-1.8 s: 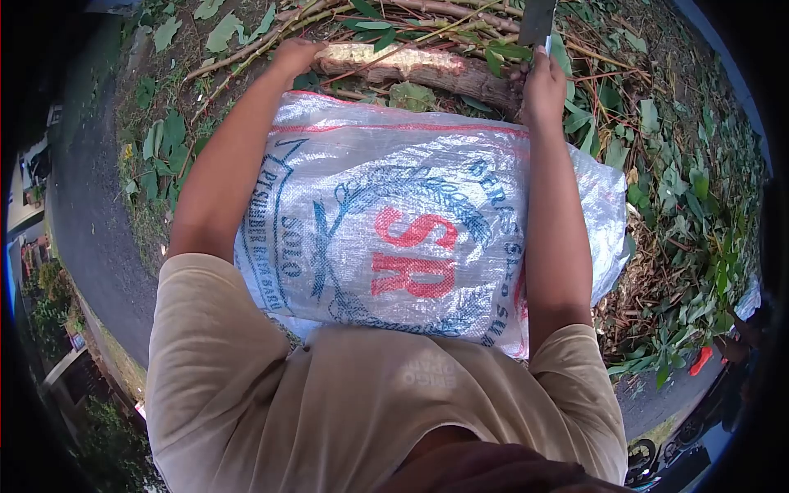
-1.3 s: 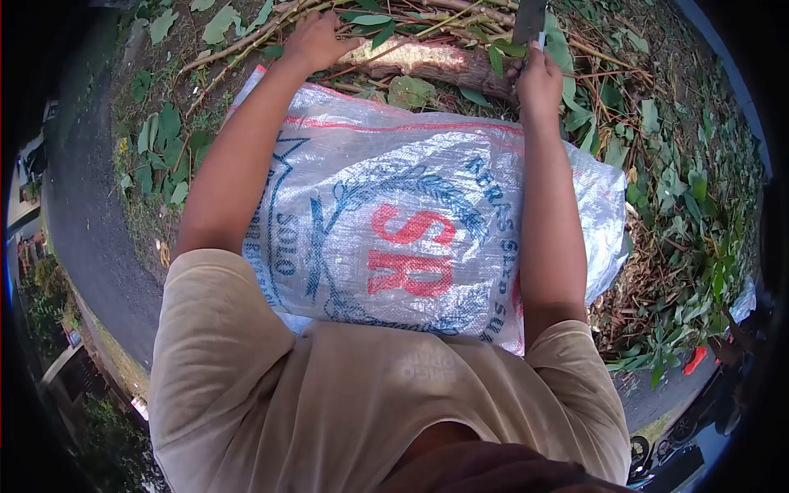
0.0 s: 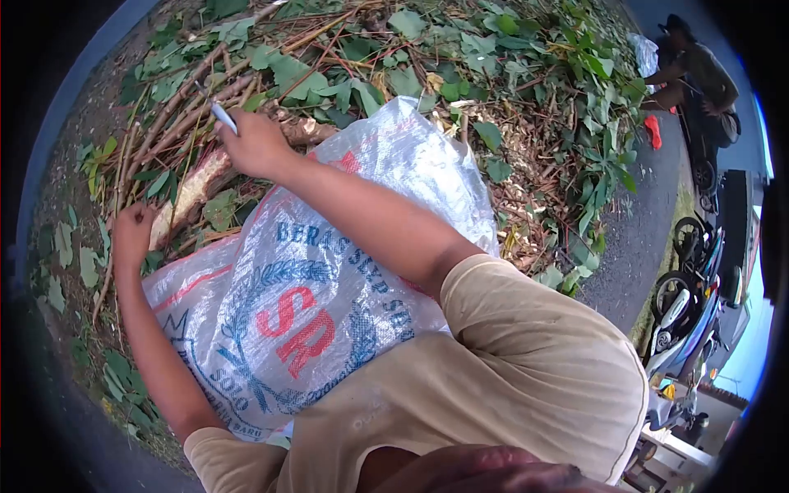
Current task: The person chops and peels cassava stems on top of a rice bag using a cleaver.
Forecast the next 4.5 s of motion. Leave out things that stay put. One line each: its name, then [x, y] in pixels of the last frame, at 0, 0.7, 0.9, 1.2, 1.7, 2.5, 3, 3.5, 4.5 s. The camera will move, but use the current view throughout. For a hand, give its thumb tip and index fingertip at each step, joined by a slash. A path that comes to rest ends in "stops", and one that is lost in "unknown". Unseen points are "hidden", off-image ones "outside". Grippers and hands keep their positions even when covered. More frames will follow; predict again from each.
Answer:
steel cleaver: [215, 107] [205, 127] [206, 124] [208, 120] [200, 111] [204, 155] [209, 149] [199, 145] [221, 161]
left hand: [149, 208]/[143, 221] [184, 197]/[180, 181] [179, 203]/[179, 184] [173, 207]/[174, 190] [170, 231]/[175, 225] [168, 225]/[168, 217] [172, 232]/[168, 238] [168, 228]/[166, 218] [159, 233]/[162, 231]
right hand: [221, 126]/[229, 124] [224, 158]/[229, 143] [221, 151]/[228, 138] [221, 142]/[228, 127] [222, 138]/[224, 121] [226, 169]/[225, 148] [229, 174]/[229, 157] [222, 172]/[216, 147] [249, 191]/[237, 164]

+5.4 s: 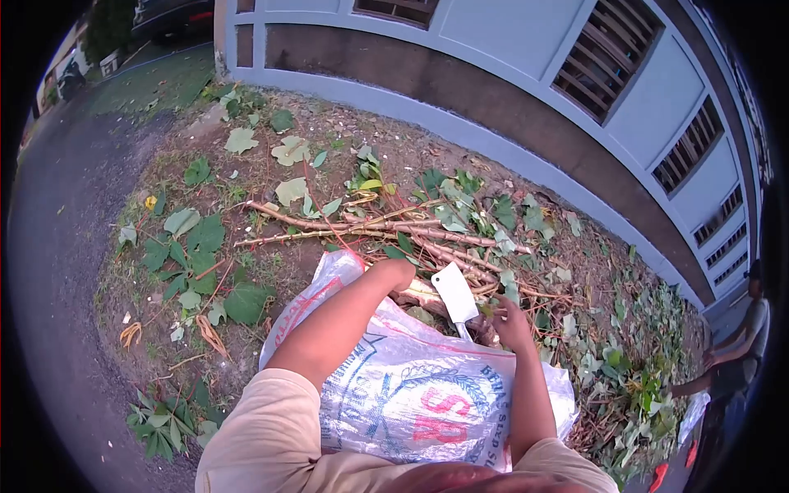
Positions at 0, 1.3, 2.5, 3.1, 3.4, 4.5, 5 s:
left hand: [397, 285]/[399, 285] [392, 279]/[394, 278] [389, 284]/[388, 284] [384, 286]/[381, 286] stops
right hand: [494, 320]/[498, 297] [595, 134]/[597, 121] [456, 343]/[466, 334] [468, 320]/[475, 314] [481, 313]/[484, 318] [474, 311]/[478, 302] [469, 316]/[472, 306]

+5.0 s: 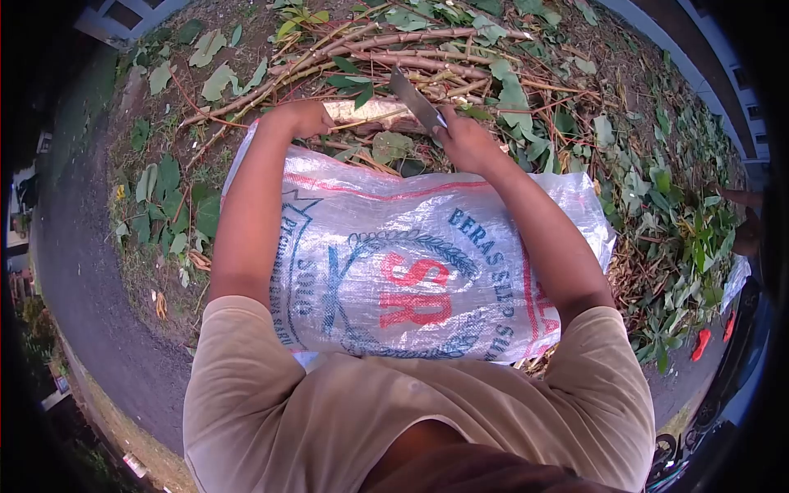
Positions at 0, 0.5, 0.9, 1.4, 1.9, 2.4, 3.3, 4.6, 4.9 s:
steel cleaver: [417, 101] [444, 44] [420, 100] [413, 63] [425, 69] [431, 96] [418, 74] [426, 77] [414, 72]
left hand: [322, 133]/[330, 130] [351, 96]/[354, 89] [366, 128]/[350, 129] [353, 136]/[357, 135] [352, 128]/[354, 128] [340, 125]/[338, 132] [347, 135]/[346, 137] [359, 121]/[360, 127] [377, 113]/[373, 115]
right hand: [440, 130]/[444, 114] [459, 93]/[464, 73] [444, 135]/[449, 123] [441, 118]/[448, 99] [446, 111]/[452, 96] [453, 123]/[459, 113] [441, 115]/[445, 98] [445, 120]/[452, 104] [442, 119]/[447, 98]

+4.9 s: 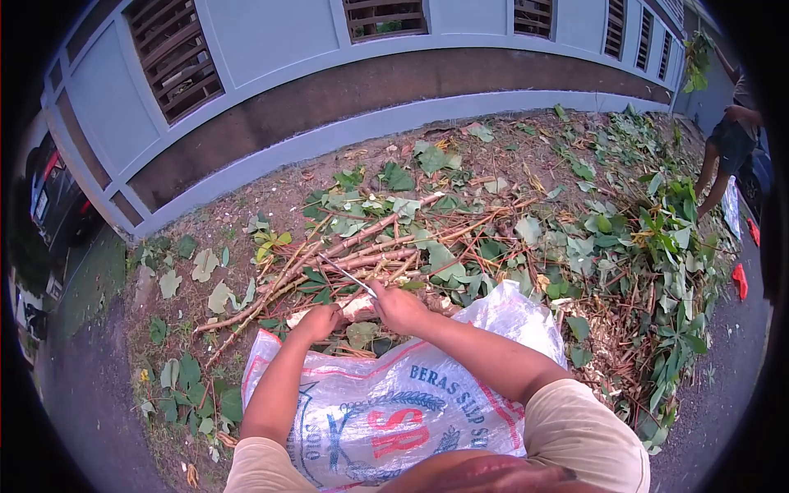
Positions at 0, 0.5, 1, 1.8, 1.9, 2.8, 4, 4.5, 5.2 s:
steel cleaver: [349, 276] [368, 294] [359, 281] [353, 289] [353, 292] [360, 293] [359, 296] [352, 294] [359, 288]
left hand: [339, 312]/[338, 313] [329, 333]/[324, 331] [325, 329]/[323, 327] [331, 335]/[328, 330] [335, 333]/[332, 329] [318, 328]/[315, 337] [314, 330]/[320, 325] [319, 332]/[323, 327] [336, 326]/[333, 332]
right hand: [376, 303]/[375, 287] [392, 319]/[386, 302] [385, 305]/[381, 293] [380, 315]/[374, 300] [380, 319]/[373, 307] [386, 319]/[378, 302] [382, 315]/[382, 308] [375, 320]/[376, 308] [382, 314]/[383, 302]

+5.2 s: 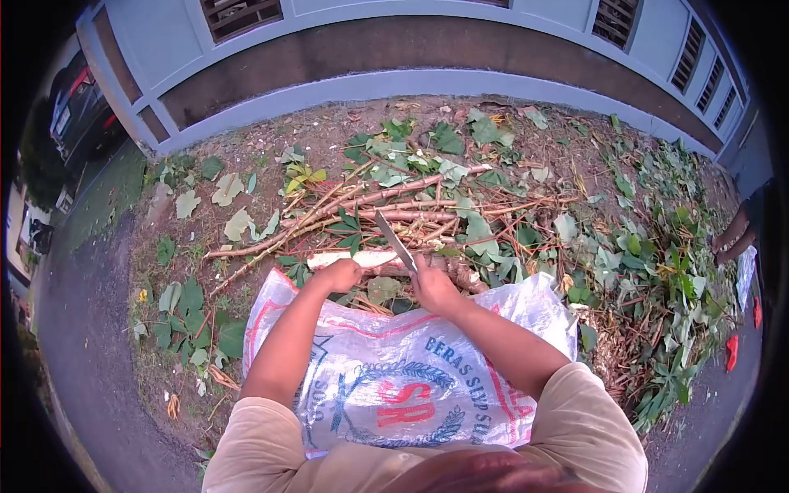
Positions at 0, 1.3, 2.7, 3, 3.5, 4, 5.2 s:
steel cleaver: [396, 243] [388, 254] [393, 251] [391, 222] [390, 250] stops
left hand: [360, 276]/[355, 282] [365, 272]/[363, 273] [371, 273]/[371, 276] [373, 271]/[373, 271] [372, 276]/[369, 283] [369, 269]/[366, 272] [368, 279]/[368, 280]
right hand: [414, 275]/[417, 263] [405, 278]/[410, 268] [408, 270]/[412, 259] [405, 259]/[408, 245] [414, 277]/[416, 266] [415, 279]/[414, 269] [415, 273]/[419, 263]

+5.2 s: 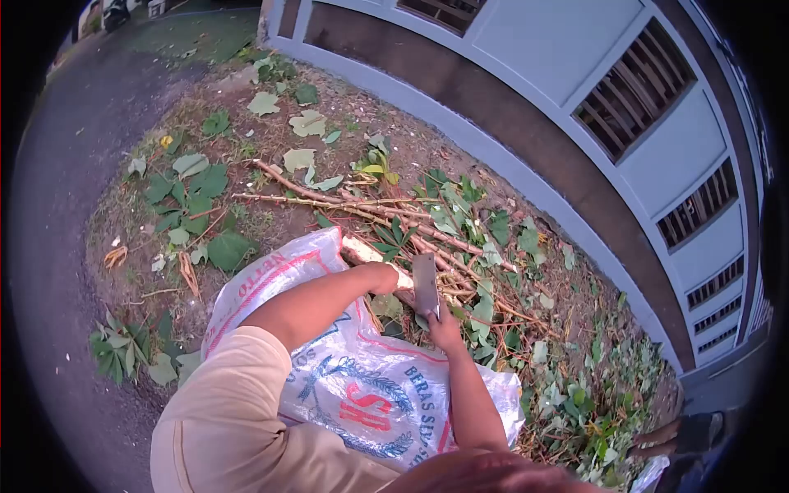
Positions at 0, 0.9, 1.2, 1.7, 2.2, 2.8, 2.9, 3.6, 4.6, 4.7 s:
steel cleaver: [425, 285] [420, 286] [428, 286] [433, 282] [434, 286] [430, 285] [429, 283] [429, 264] [423, 263] [422, 263]
left hand: [387, 290]/[384, 290] [385, 288]/[390, 288] [403, 286]/[399, 285] [381, 250]/[373, 246] [357, 212]/[346, 210] [391, 282]/[384, 280] [392, 280]/[386, 279] [377, 293]/[382, 288] [394, 290]/[396, 289] [393, 292]/[396, 290]
right hand: [429, 312]/[435, 306] [423, 314]/[437, 301] [430, 315]/[439, 305] [426, 309]/[425, 299] [432, 306]/[428, 300] [434, 309]/[442, 301] [434, 309]/[441, 300] [431, 297]/[437, 292] stops

